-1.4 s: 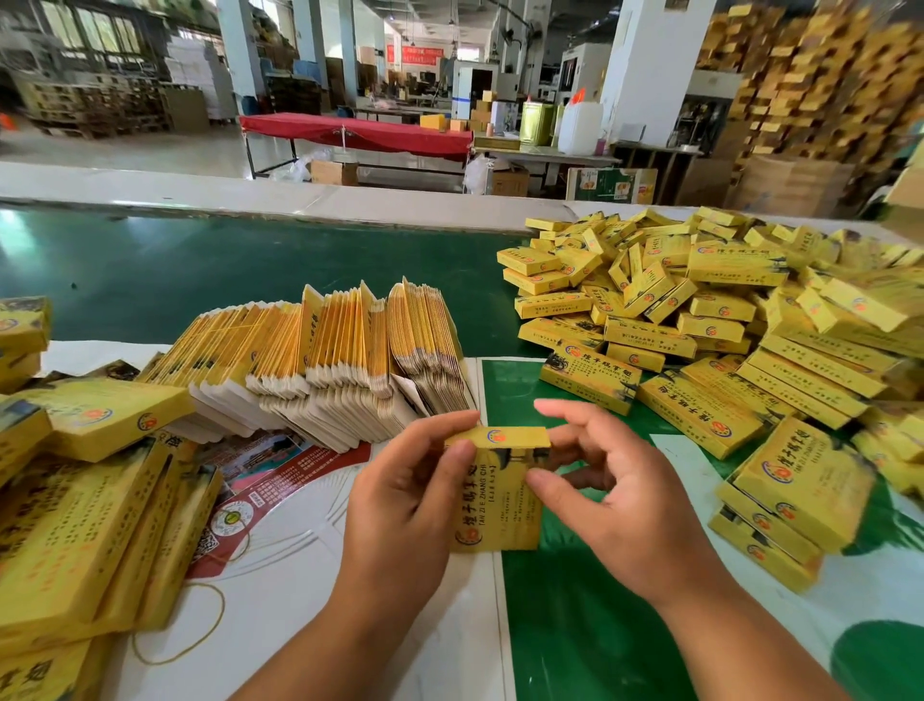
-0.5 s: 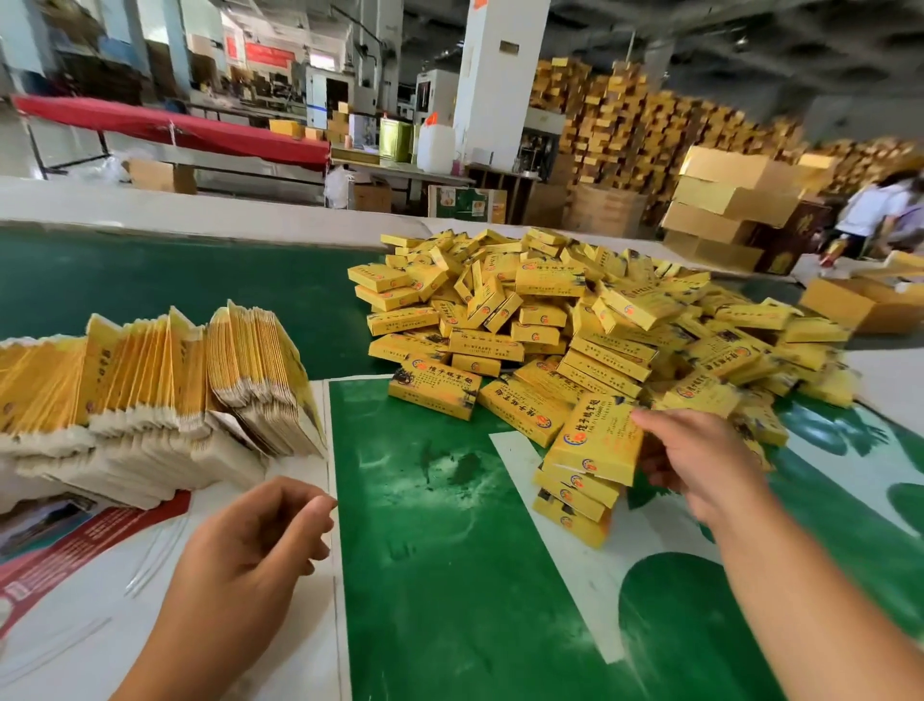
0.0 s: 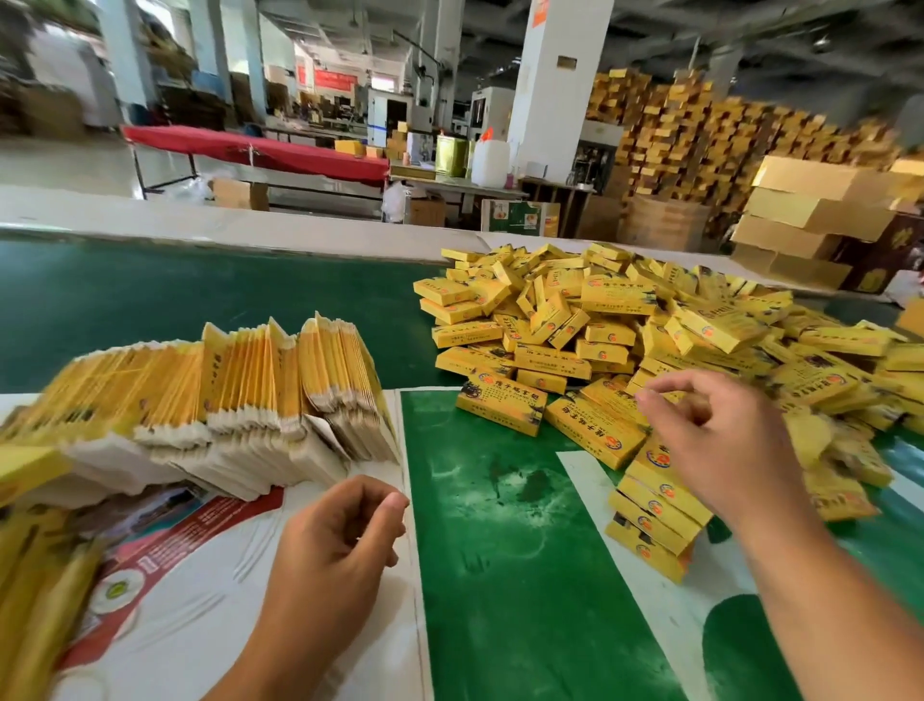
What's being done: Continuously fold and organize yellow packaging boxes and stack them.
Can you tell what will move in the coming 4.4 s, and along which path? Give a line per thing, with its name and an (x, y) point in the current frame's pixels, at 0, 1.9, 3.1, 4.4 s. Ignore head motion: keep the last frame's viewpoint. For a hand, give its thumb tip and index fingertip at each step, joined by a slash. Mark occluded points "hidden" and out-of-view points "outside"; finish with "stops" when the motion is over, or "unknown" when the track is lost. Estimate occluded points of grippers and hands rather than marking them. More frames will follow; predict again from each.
yellow packaging box: hidden (386, 575) (393, 523) (411, 558)
left hand: (401, 499)/(409, 518) (433, 507)/(442, 561) (440, 566)/(417, 475) (359, 470)/(386, 496)
right hand: (641, 390)/(645, 390) (412, 535)/(395, 453) (406, 519)/(375, 502) (451, 463)/(441, 518)

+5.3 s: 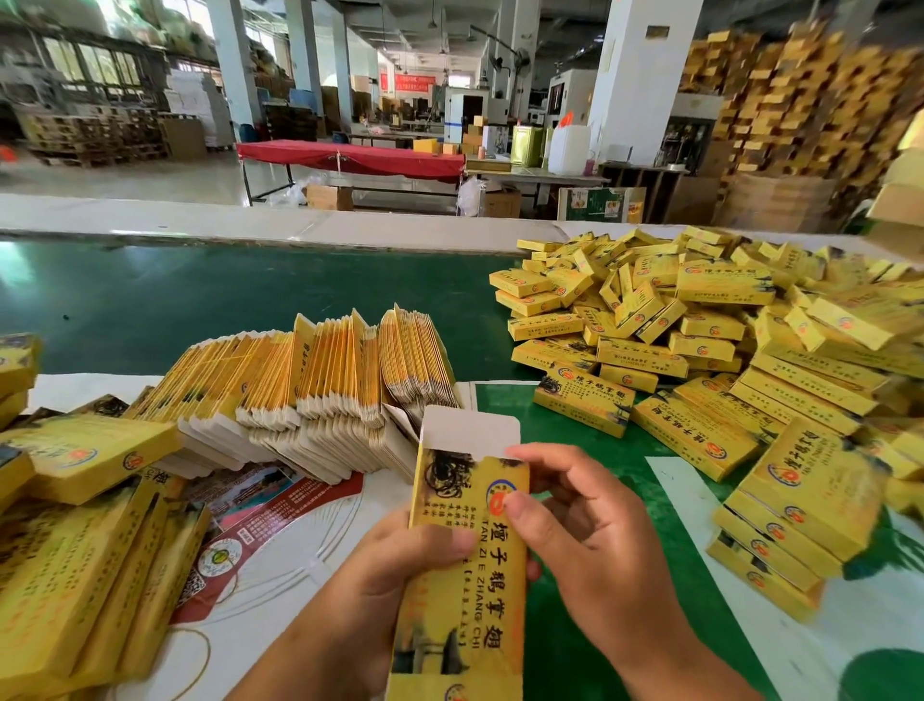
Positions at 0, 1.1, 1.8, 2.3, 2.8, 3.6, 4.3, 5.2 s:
yellow packaging box: (465, 564) (508, 598) (492, 595) (474, 611) (474, 527) (490, 528) (485, 519) (480, 517)
left hand: (485, 576)/(530, 518) (482, 509)/(476, 510) (466, 493)/(466, 493) (472, 500)/(472, 488) (536, 570)/(482, 464) (528, 577)/(479, 456) (555, 577)/(488, 425) (470, 499)/(437, 445)
right hand: (508, 505)/(504, 469) (527, 490)/(529, 501) (522, 502)/(508, 480) (505, 502)/(502, 501) (503, 485)/(507, 500) (514, 483)/(531, 511) (504, 483)/(507, 479) (514, 494)/(533, 457)

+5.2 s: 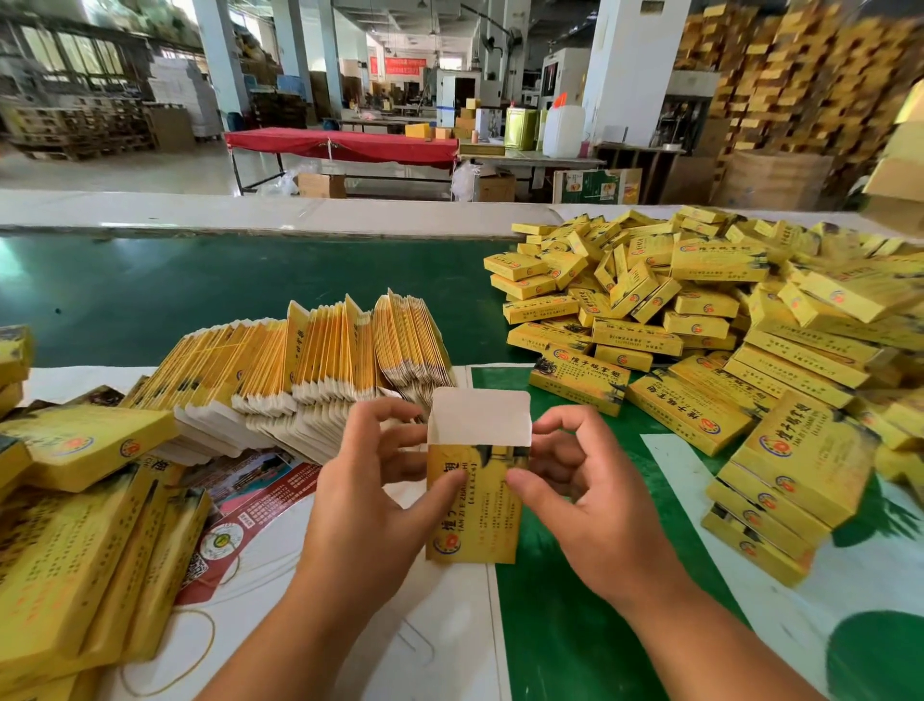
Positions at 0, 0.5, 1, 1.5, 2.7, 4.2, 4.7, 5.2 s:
yellow packaging box: (475, 494) (473, 508) (477, 506) (478, 512) (487, 485) (531, 499) outside (850, 571)
left hand: (465, 478)/(431, 425) (469, 486)/(460, 472) (454, 475)/(434, 387) (451, 466)/(455, 455) (521, 541)/(470, 432) (499, 514)/(507, 482) (513, 533)/(531, 519) (510, 520)/(514, 531)
right hand: (508, 471)/(527, 435) (503, 485)/(501, 458) (514, 464)/(529, 379) (523, 466)/(509, 457) (519, 444)/(512, 452) (569, 479)/(581, 454) outside (917, 503)/(922, 512)

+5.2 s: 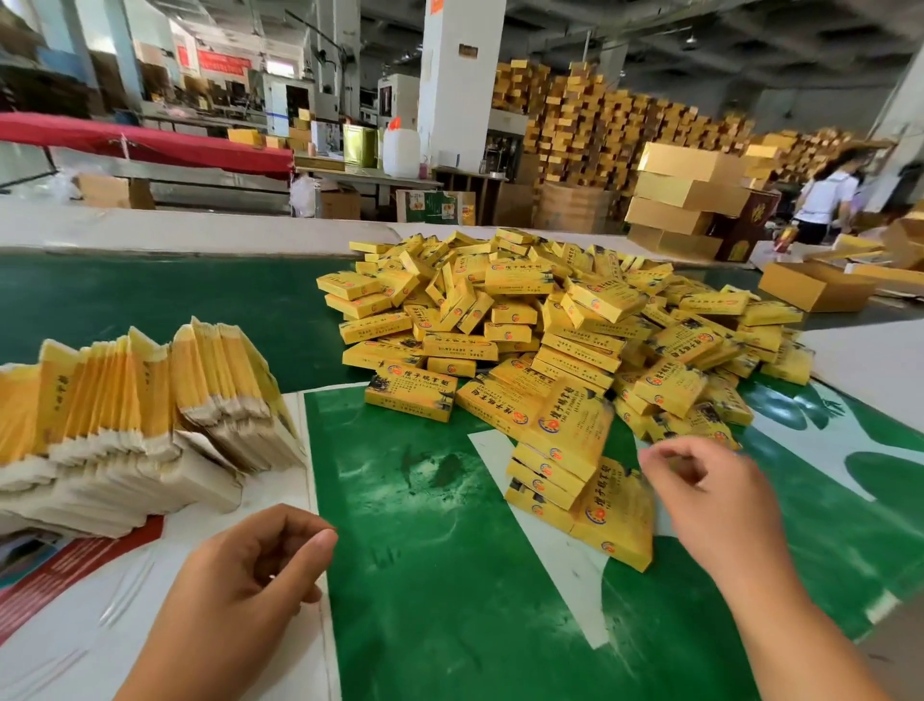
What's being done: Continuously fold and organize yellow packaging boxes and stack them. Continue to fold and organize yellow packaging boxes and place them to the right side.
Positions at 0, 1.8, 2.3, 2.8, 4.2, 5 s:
yellow packaging box: hidden (206, 579) (262, 600) (298, 585) (315, 549) (273, 583)
left hand: (333, 544)/(338, 554) (210, 484)/(314, 457) (350, 551)/(334, 540) (333, 569)/(376, 569) (275, 499)/(300, 506) (240, 497)/(310, 480)
right hand: (640, 453)/(645, 459) (375, 469)/(301, 441) (307, 522)/(310, 540) (345, 494)/(346, 515) (346, 471)/(362, 532) (334, 510)/(344, 432)

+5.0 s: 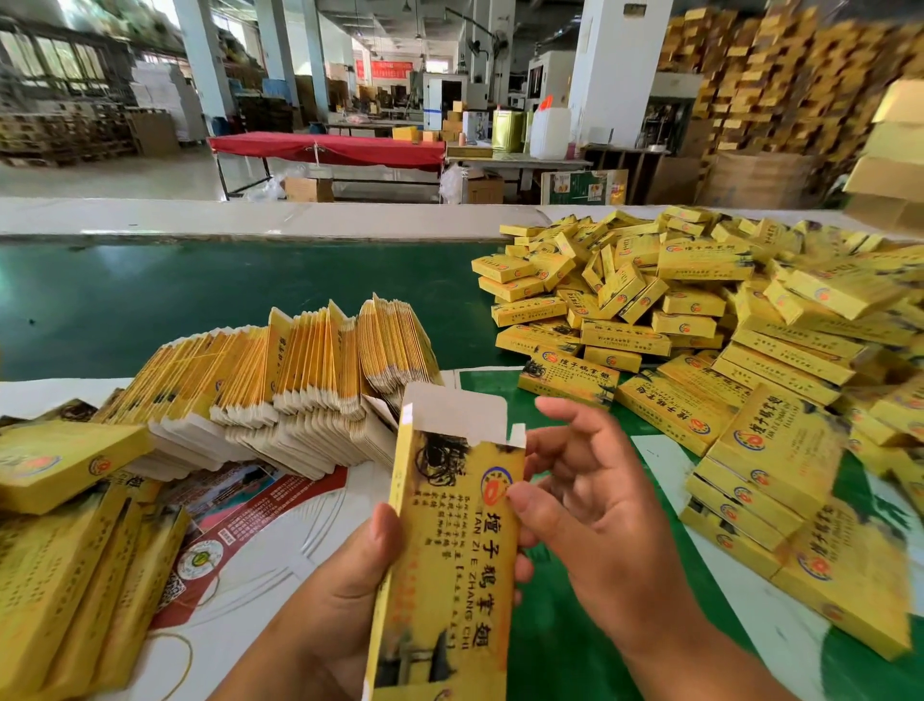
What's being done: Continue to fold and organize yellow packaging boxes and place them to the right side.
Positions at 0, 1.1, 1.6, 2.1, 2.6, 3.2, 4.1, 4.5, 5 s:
yellow packaging box: (450, 556) (515, 601) (483, 596) (481, 604) (467, 513) (483, 511) (504, 519) (484, 487) (473, 503)
left hand: (423, 466)/(479, 460) (499, 527)/(480, 531) (465, 499)/(465, 444) (465, 479)/(467, 492) (524, 524)/(461, 439) (522, 572)/(473, 458) (554, 598)/(507, 430) (465, 487)/(471, 474) (459, 491)/(440, 435)
right hand: (514, 497)/(525, 417) (514, 477)/(531, 527) (506, 506)/(494, 449) (500, 499)/(489, 474) (508, 469)/(503, 472) (517, 456)/(521, 476) (549, 438)/(538, 443) (535, 440)/(504, 452) (511, 483)/(528, 421)

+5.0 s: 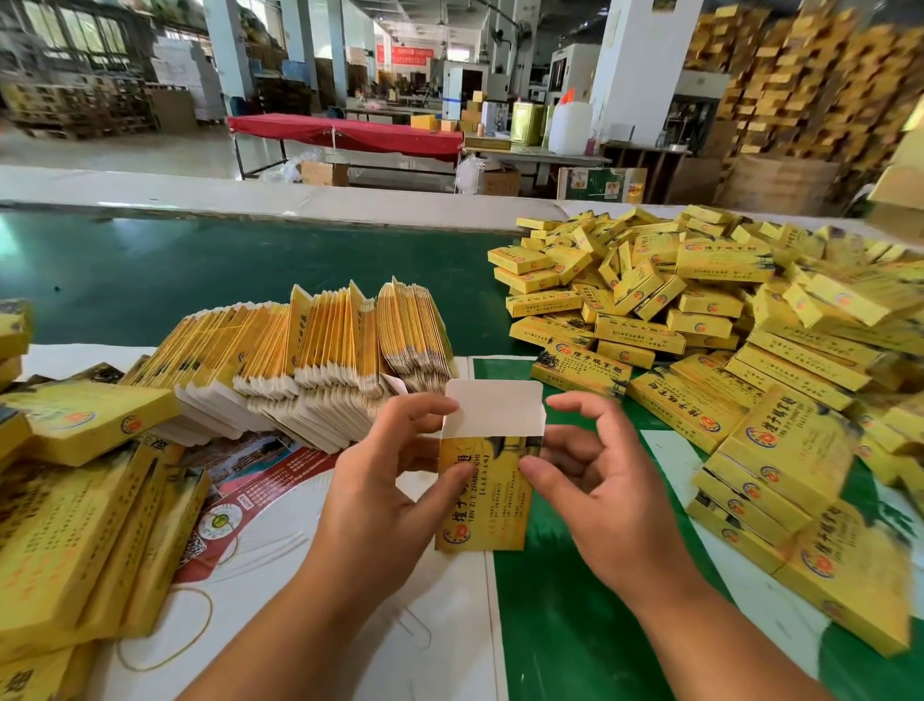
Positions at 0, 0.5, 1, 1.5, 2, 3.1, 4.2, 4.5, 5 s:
yellow packaging box: (488, 481) (486, 489) (486, 495) (487, 498) (484, 481) (494, 487) (484, 482) (798, 470) (877, 550)
left hand: (474, 469)/(459, 413) (473, 449)/(474, 448) (460, 453)/(470, 435) (470, 452)/(467, 441) (539, 529)/(477, 425) (534, 527)/(481, 423) (440, 441)/(447, 407) (460, 452)/(485, 445) (486, 478)/(489, 470)
right hand: (525, 464)/(545, 405) (525, 450)/(521, 448) (527, 455)/(517, 433) (518, 455)/(521, 444) (494, 448)/(513, 459) (512, 450)/(494, 437) (513, 479)/(516, 461) outside/(862, 433) outside

